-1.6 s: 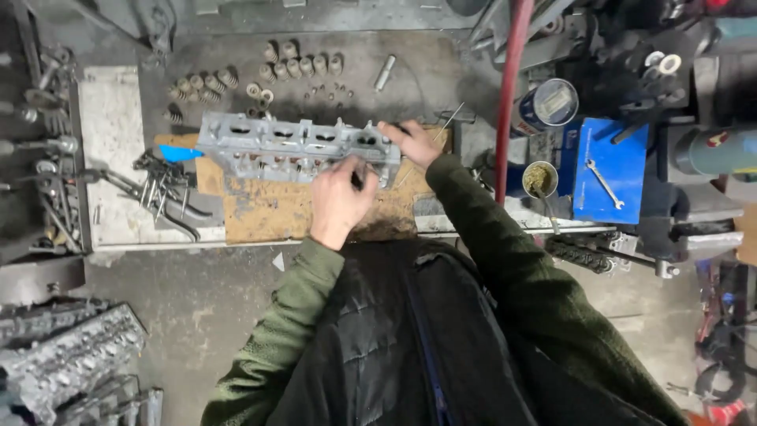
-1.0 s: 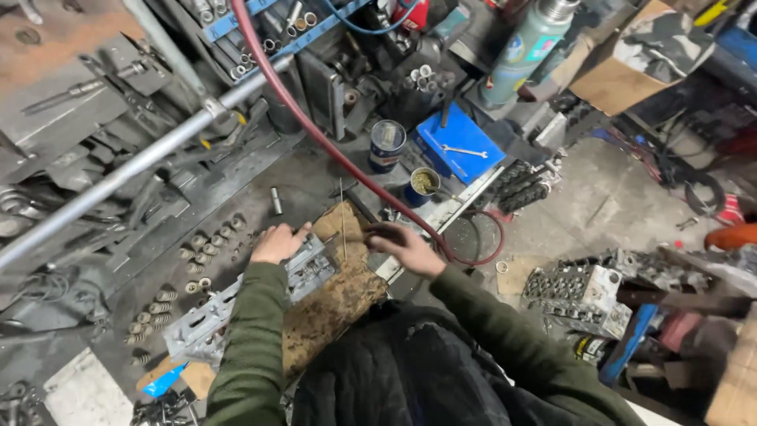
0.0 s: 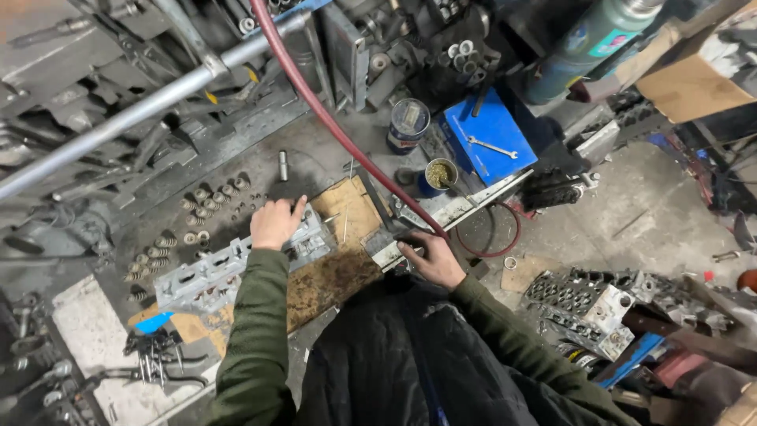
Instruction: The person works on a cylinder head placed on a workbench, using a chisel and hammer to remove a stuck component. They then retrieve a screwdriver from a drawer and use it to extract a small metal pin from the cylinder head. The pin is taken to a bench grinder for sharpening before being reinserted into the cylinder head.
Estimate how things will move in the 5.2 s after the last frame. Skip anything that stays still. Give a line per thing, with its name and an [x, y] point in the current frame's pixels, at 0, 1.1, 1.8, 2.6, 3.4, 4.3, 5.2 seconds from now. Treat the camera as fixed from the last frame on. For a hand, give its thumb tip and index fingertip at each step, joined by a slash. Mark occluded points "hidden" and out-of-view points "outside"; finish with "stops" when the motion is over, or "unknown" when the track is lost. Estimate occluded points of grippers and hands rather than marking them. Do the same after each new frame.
aluminium cylinder head: [240, 267] [259, 264] [261, 261] [254, 256] [256, 259] [287, 297] [289, 311]
left hand: [305, 201]/[291, 209] [310, 220]/[295, 211] [300, 211]/[285, 204] [284, 222]/[266, 215] [273, 233]/[257, 218] [217, 344]/[171, 338] [252, 375]/[198, 382]
right hand: [401, 247]/[400, 238] [319, 250]/[314, 261] [349, 264]/[342, 273] [383, 292]/[379, 297] [314, 201]/[326, 188] [348, 287]/[349, 252] [383, 309]/[385, 278]

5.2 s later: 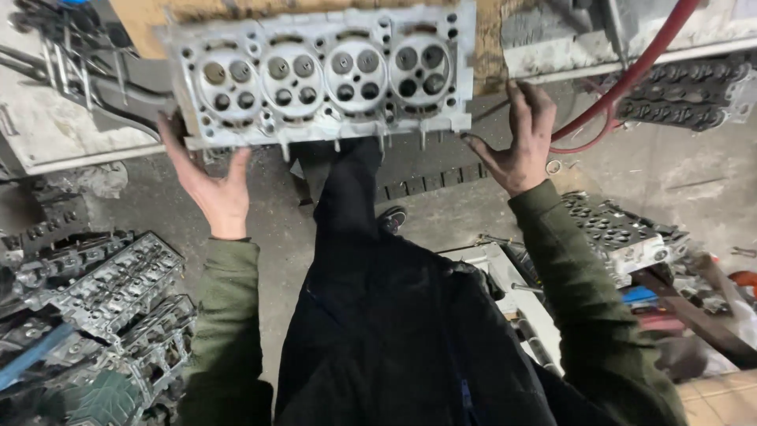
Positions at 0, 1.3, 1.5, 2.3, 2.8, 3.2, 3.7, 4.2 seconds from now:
wooden drawer with gaskets: hidden [416, 92] [414, 90] [406, 98] [419, 115] [428, 90] [420, 92] hidden
left hand: [249, 146]/[158, 118] [414, 165]/[411, 140] [415, 158]/[410, 131] [423, 179]/[421, 158] [422, 186]/[419, 167] [426, 175]/[424, 158] [417, 188]/[415, 170] [413, 190]/[407, 172]
right hand: [471, 138]/[513, 87] [416, 122]/[425, 91] [411, 108]/[423, 82] [419, 123]/[429, 103] [419, 147]/[436, 145] [412, 94]/[430, 86] [420, 88]/[432, 66] [431, 108]/[444, 81]

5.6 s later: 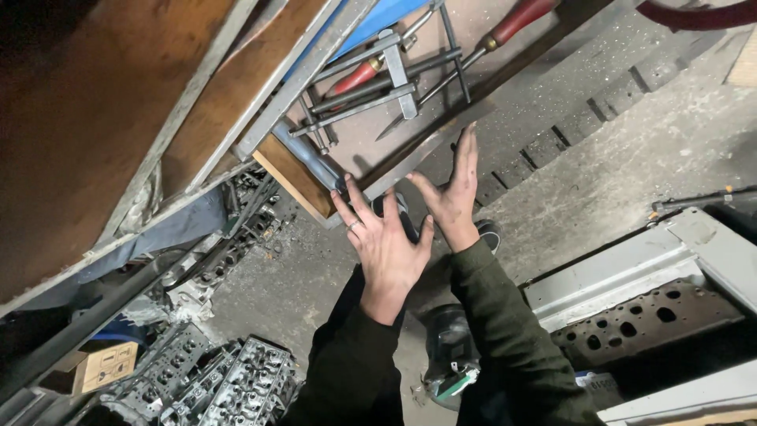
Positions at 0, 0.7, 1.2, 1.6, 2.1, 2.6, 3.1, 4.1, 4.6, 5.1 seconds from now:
aluminium cylinder head: hidden hidden outside outside [19, 223] [36, 261] [3, 266] outside outside outside
red-handled pointed screwdriver: [473, 57] [474, 47] [635, 50] outside outside outside outside outside hidden hidden
left hand: [429, 221]/[386, 186] [429, 223]/[389, 189] [410, 241]/[391, 220] outside unknown
right hand: [406, 177]/[473, 125] [507, 29]/outside [679, 73]/[681, 55] outside outside outside outside unknown

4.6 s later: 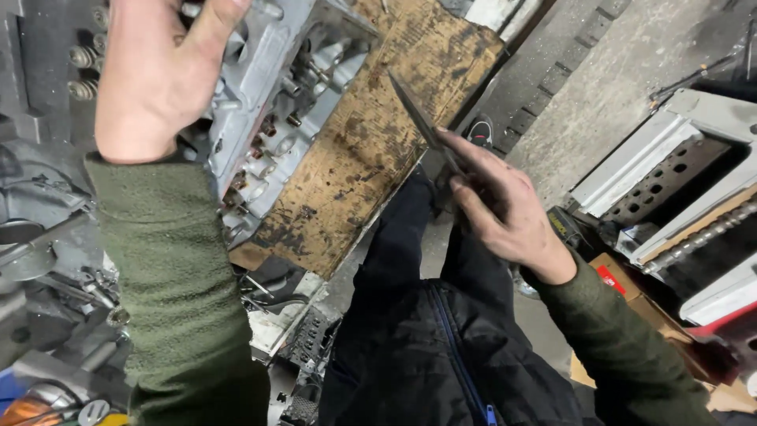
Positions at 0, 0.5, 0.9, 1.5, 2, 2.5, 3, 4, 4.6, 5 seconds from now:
aluminium cylinder head: [314, 126] [314, 109] [316, 83] [319, 96] [302, 109] [301, 95] [260, 131] [221, 134] stops
red-handled pointed screwdriver: [455, 166] [448, 159] [445, 169] [424, 140] [444, 160] [473, 162] [438, 119] [456, 136] stops
right hand: [459, 186]/[445, 133] [451, 170]/[436, 126] [429, 164]/[423, 139] [417, 126]/[410, 140] [432, 152]/[424, 153] [466, 151]/[457, 157] [428, 109]/[410, 120] [427, 127]/[417, 108] [425, 128]/[414, 124] [427, 133]/[420, 130]

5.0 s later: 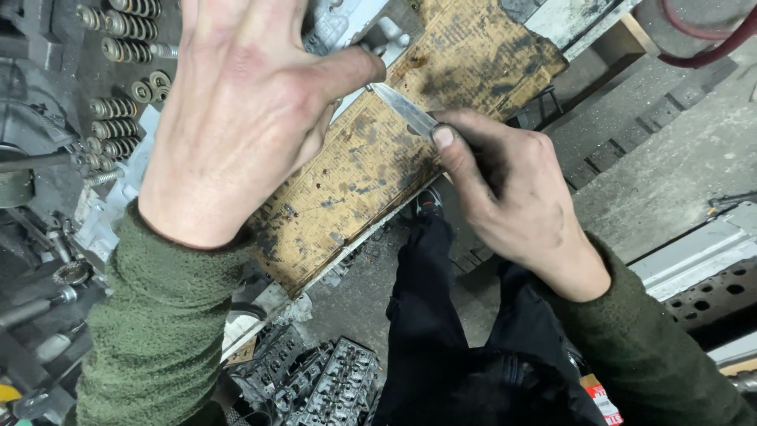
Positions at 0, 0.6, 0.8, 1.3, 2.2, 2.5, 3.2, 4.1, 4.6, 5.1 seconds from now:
aluminium cylinder head: [237, 106] [238, 124] [235, 124] [238, 135] [239, 135] [244, 133] [239, 131] [240, 127] stops
red-handled pointed screwdriver: [473, 160] [478, 162] [478, 165] [480, 163] [474, 158] [475, 155] [468, 155] [467, 152] [461, 149] [440, 160]
left hand: [298, 99]/[346, 68] [329, 110]/[357, 81] [323, 113]/[353, 81] [334, 114]/[367, 83] [335, 118]/[367, 88] [333, 122]/[369, 87] [334, 120]/[361, 89] stops
right hand: [438, 139]/[433, 138] [445, 140]/[442, 120] [441, 136]/[439, 118] [451, 133]/[447, 102] [448, 134]/[446, 102] [449, 133]/[443, 98] [445, 141]/[440, 106] [440, 138]/[435, 92] [441, 139]/[438, 94] [420, 129]/[421, 96]

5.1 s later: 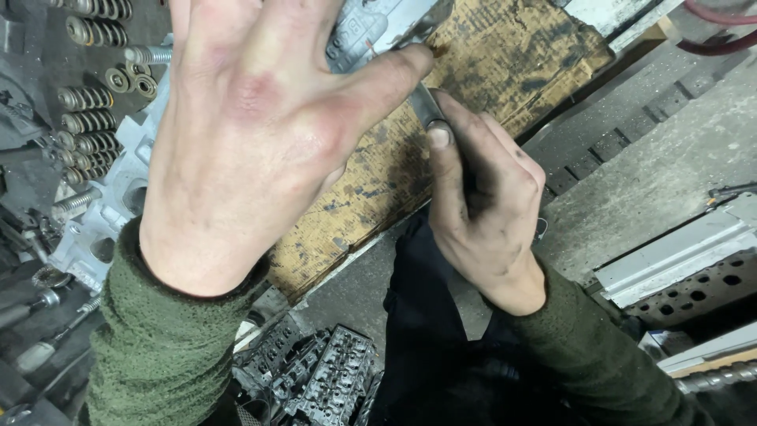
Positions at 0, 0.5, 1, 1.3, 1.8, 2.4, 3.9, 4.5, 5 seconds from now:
aluminium cylinder head: [231, 130] [232, 130] [236, 130] [238, 134] [240, 136] [239, 136] [230, 124] [260, 157] [256, 150]
red-handled pointed screwdriver: [459, 166] [443, 171] [445, 173] [444, 174] [442, 172] [444, 179] [442, 184] [459, 188] [458, 178]
left hand: [335, 125]/[367, 90] [337, 125]/[368, 90] [343, 127]/[374, 93] [346, 129]/[377, 94] [345, 129]/[376, 95] [347, 130]/[378, 96] [337, 119]/[364, 85] [361, 144]/[390, 110] [356, 126]/[397, 92]
right hand: [437, 130]/[438, 93] [431, 136]/[407, 123] [431, 135]/[402, 133] [433, 140]/[400, 129] [432, 132]/[404, 116] [433, 141]/[411, 123] [432, 137]/[398, 132] [437, 148]/[435, 109] [441, 139]/[430, 106]

